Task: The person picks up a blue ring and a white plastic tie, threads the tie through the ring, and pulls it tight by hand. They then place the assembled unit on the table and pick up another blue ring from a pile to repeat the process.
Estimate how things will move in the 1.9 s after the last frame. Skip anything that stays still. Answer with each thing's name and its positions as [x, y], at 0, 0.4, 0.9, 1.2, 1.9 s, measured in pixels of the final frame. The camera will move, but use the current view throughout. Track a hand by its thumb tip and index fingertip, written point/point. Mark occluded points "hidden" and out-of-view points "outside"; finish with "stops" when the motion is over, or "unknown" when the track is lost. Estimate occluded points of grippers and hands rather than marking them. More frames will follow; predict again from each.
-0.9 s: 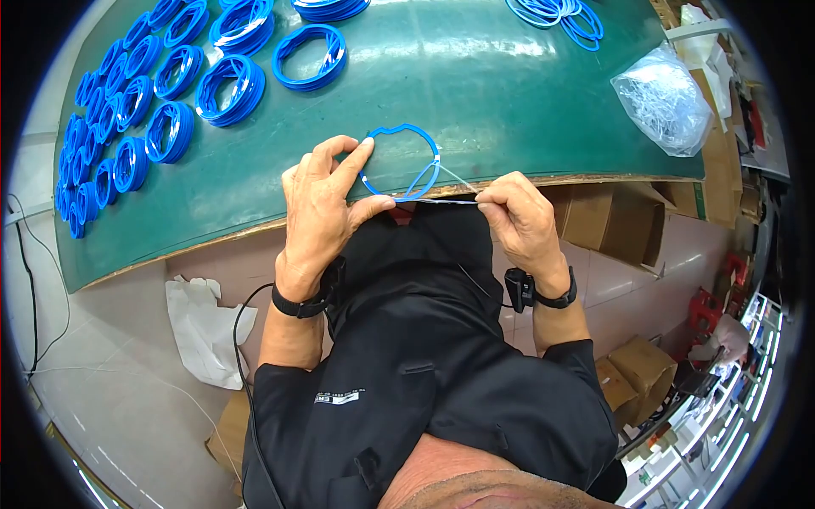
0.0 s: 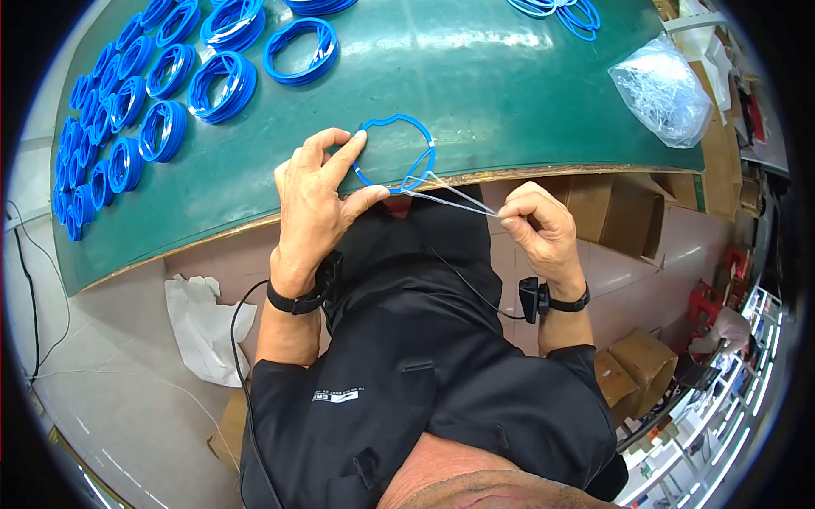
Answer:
white plastic tie: [456, 199] [467, 196] [529, 162] [630, 110] hidden
right hand: [498, 222]/[502, 216] [513, 217]/[515, 213] [571, 190]/[570, 188] [663, 140]/[659, 135] [677, 103]/[679, 103]

